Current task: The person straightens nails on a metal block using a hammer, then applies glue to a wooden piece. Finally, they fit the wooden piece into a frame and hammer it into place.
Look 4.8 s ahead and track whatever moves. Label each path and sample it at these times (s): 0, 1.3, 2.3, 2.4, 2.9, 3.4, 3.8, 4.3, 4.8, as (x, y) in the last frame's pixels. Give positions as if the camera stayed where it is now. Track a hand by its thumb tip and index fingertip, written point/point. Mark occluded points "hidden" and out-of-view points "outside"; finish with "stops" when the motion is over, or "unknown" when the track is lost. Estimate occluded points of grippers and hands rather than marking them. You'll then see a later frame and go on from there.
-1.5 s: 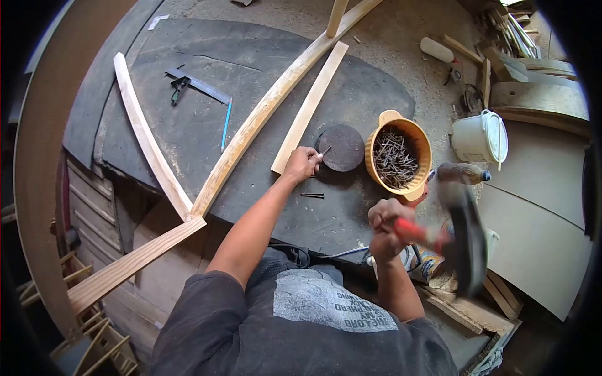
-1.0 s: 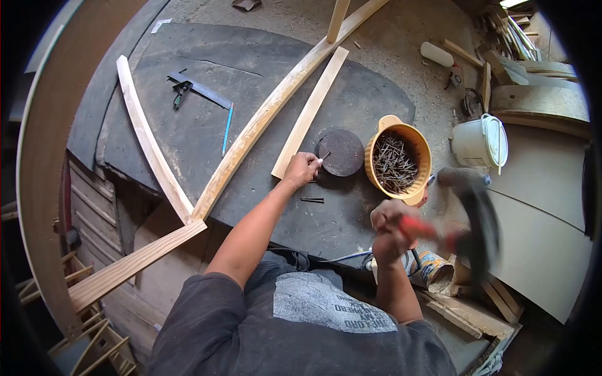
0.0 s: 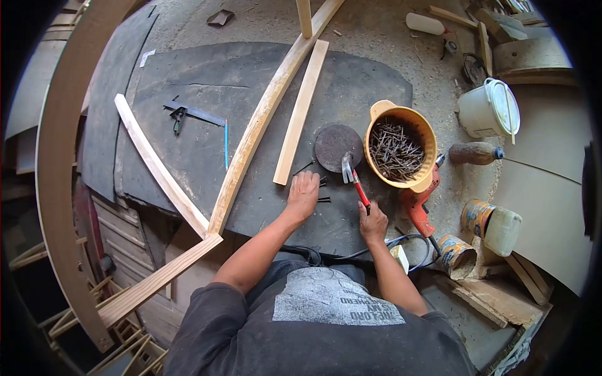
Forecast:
red-handled claw hammer: (358, 187) (353, 186) (348, 185) (346, 184) (352, 193) stops
short straight wooden piece: (300, 111) (300, 111) (300, 111) (300, 111) (306, 114) (310, 114) stops
round white bucket lid: (503, 106) (503, 106) (503, 106) (503, 106) (503, 106) (503, 106) (506, 102) (424, 104) (424, 104)
thin wooden glue stick: (510, 117) (510, 117) (510, 117) (510, 117) (510, 117) (523, 100) (528, 112) (506, 75) (510, 119)
small bunch of dark nails: (323, 199) (319, 200) (262, 119) (268, 109) (294, 102) hidden hidden hidden hidden
left hand: (314, 187)/(315, 184) (314, 186)/(316, 180) (276, 124)/(273, 123) (292, 110)/(279, 108) (315, 112)/(299, 101) (320, 114)/(303, 108) stops
right hand: (359, 203)/(368, 207) (357, 204)/(368, 206) (354, 207)/(364, 207) (355, 207)/(365, 205) (507, 161)/(510, 161) (519, 110)/(522, 111) (528, 119)/(528, 121) (504, 85)/(509, 91) (496, 103)/(494, 103)

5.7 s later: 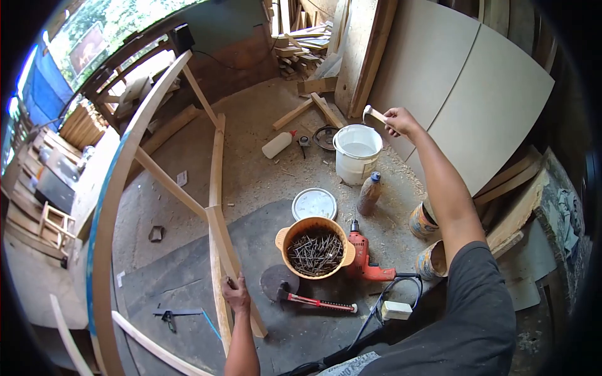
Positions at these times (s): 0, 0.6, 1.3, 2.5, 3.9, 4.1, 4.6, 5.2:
short straight wooden piece: (234, 273) (223, 279) (235, 283) (235, 287) (229, 269) (229, 268) (229, 268) (210, 297)
thin wooden glue stick: (378, 116) (369, 126) (238, 249) (223, 278) (267, 263) (266, 261) (265, 265) (357, 143)
small bunch of dark nails: (230, 283) (216, 294) (224, 306) (224, 308) hidden hidden hidden hidden
left hand: (241, 275)/(234, 281) (234, 291)/(219, 285) (239, 308)/(224, 290) (246, 306)/(231, 294) (203, 272)/(216, 258) (202, 272)/(216, 258) (203, 281)/(214, 262) (184, 300)/(197, 287)
right hand: (383, 119)/(382, 121) (372, 129)/(369, 127) (250, 249)/(238, 245) (242, 277)/(214, 280) (279, 277)/(267, 263) (279, 275)/(268, 261) (277, 278)/(266, 263) (366, 151)/(360, 142)

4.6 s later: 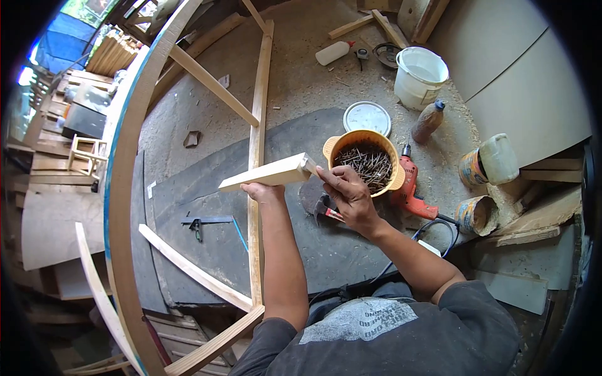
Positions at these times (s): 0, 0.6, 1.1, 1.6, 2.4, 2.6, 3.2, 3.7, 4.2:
short straight wooden piece: (268, 174) (244, 204) (248, 192) (252, 190) (233, 246) (232, 251) (235, 257) (237, 252) (240, 250)
round white bucket lid: (367, 118) (367, 118) (367, 118) (367, 118) (367, 118) (367, 118) (366, 119) (382, 48) (423, 62)
thin wooden glue stick: (314, 171) (431, 63) (300, 169) (289, 185) (442, 68) (444, 70) (382, 109) (397, 29) (439, 58)
left hand: (238, 186)/(253, 166) (215, 207)/(230, 193) (220, 199)/(231, 182) (223, 200)/(236, 181) (208, 248)/(219, 234) (207, 253)/(219, 239) (212, 259)/(228, 250) (215, 254)/(225, 241) (217, 253)/(226, 240)
right hand: (327, 189)/(318, 169) (439, 73)/(434, 63) (319, 185)/(306, 166) (303, 201)/(291, 185) (435, 60)/(434, 61) (426, 60)/(428, 60) (393, 115)/(391, 117) (414, 48)/(413, 55) (451, 67)/(450, 69)

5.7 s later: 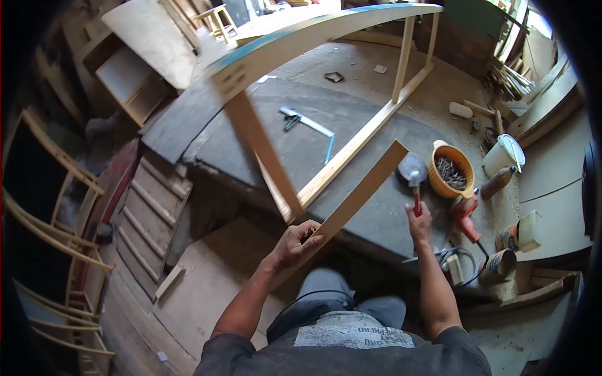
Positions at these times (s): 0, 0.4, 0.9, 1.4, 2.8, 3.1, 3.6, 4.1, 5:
red-handled claw hammer: (417, 199) (471, 175) hidden hidden (115, 54) (103, 52) (122, 45) (119, 47) (106, 55)
short straight wooden piece: (344, 212) (222, 230) (30, 197) (17, 176) (121, 31) (119, 44) (114, 45) (78, 68) (61, 77)
small bunch of dark nails: (307, 235) (197, 289) hidden hidden hidden hidden hidden hidden hidden
left hand: (323, 237)/(323, 235) (210, 295)/(221, 280) (22, 219)/(36, 230) unknown
right hand: (411, 205)/(415, 212) (447, 154)/(440, 180) unknown

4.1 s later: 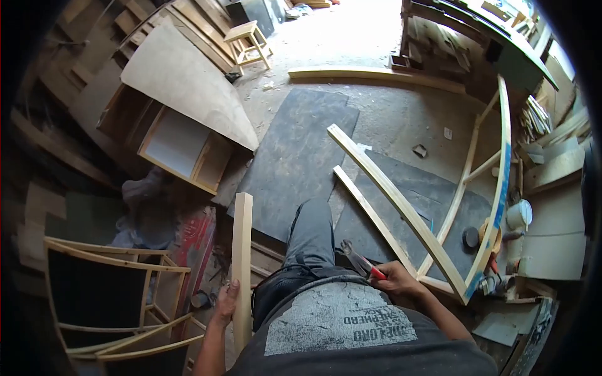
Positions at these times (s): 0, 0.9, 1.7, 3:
red-handled claw hammer: (371, 269) (332, 266) (360, 227) (283, 138)
short straight wooden piece: (242, 268) (237, 303) (297, 93) (302, 114)
left hand: (237, 280)/(252, 290) (226, 309)/(244, 321) (304, 81)/(301, 82) (302, 96)/(307, 101)
right hand: (369, 283)/(376, 283) (335, 284)/(341, 283) (360, 228)/(365, 228) (281, 97)/(306, 91)

